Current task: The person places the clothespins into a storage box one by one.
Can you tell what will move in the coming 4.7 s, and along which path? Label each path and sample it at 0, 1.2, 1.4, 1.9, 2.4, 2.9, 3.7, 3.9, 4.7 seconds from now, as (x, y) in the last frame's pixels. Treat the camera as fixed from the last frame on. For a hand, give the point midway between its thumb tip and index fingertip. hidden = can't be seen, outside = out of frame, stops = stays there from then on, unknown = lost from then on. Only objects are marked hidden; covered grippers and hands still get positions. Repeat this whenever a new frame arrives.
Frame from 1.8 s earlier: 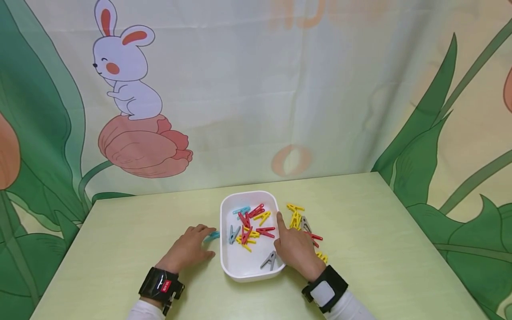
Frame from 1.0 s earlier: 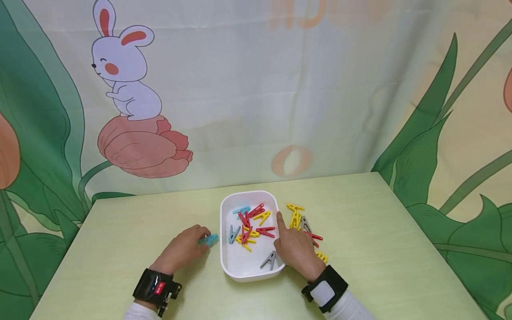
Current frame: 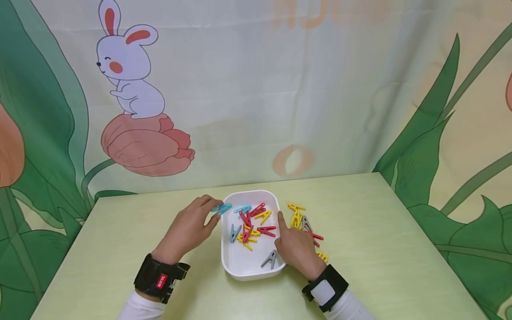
light blue clothespin: (222, 208) (254, 219) (261, 245) stops
left hand: (221, 206) (249, 216) (254, 223) (242, 212) (222, 209) (223, 215) stops
right hand: (270, 218) (270, 218) (270, 218) (270, 218) (270, 218) (270, 219) (268, 216) (270, 213) (292, 215)

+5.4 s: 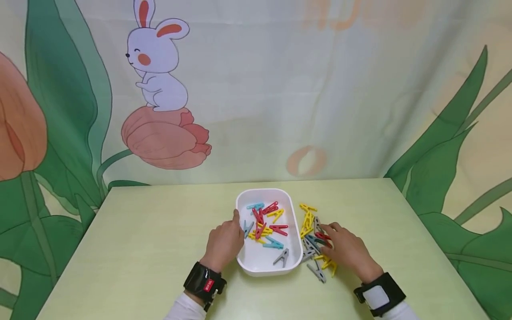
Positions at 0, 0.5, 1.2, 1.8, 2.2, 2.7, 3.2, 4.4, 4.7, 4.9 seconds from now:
red clothespin: (323, 237) (324, 237) (330, 220) (305, 200) (284, 202) (268, 215) (271, 242) stops
right hand: (307, 229) (310, 233) (315, 216) (293, 199) (275, 202) (261, 213) (259, 218) (307, 221) (308, 231) (307, 234)

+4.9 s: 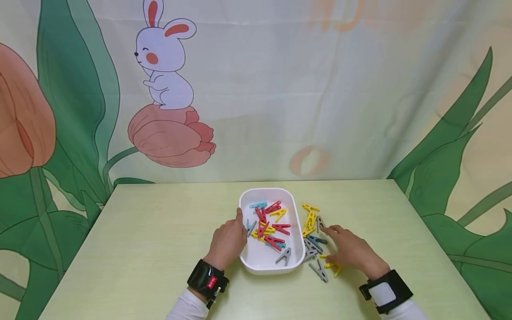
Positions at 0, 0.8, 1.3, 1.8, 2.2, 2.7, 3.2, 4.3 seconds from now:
yellow clothespin: (327, 260) (328, 257) (328, 248) (328, 233) (321, 215) (300, 209) (276, 217) (278, 232)
right hand: (310, 235) (310, 236) (311, 232) (315, 222) (308, 207) (285, 202) (263, 209) (263, 212)

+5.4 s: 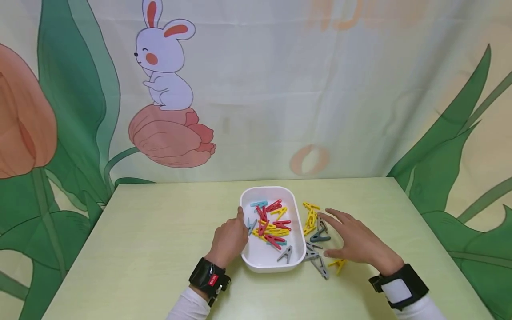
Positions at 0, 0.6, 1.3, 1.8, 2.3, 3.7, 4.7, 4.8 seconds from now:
yellow clothespin: (338, 265) (338, 265) (338, 265) (336, 264) (338, 264) (309, 212) (272, 222) (267, 232)
right hand: (308, 226) (309, 245) (306, 254) (313, 255) (318, 258) (291, 210) (257, 218) (255, 219)

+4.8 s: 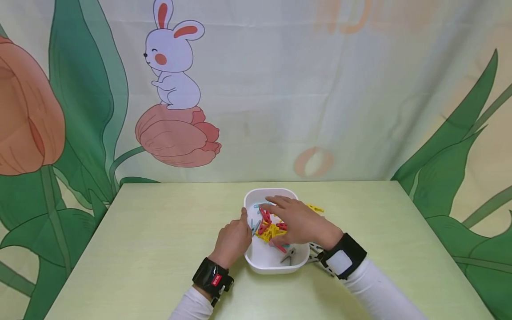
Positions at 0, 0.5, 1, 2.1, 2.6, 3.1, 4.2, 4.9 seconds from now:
dark teal clothespin: (323, 237) (323, 237) (323, 237) (323, 237) (322, 241) (323, 242) (328, 228) (314, 205)
right hand: (260, 218) (266, 217) (285, 214) (302, 233) (303, 234) (304, 235) (309, 221) (297, 202)

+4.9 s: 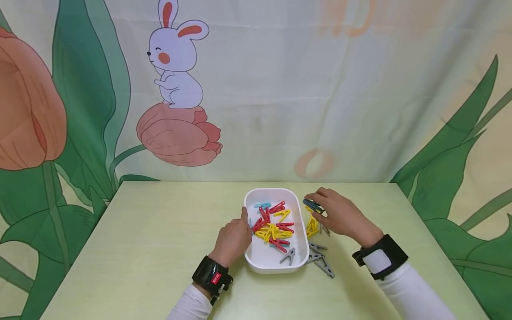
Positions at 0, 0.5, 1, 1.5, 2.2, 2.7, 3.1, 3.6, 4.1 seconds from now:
dark teal clothespin: (314, 206) (295, 196) (277, 195) (276, 198) (286, 221) stops
right hand: (297, 203) (280, 195) (264, 194) stops

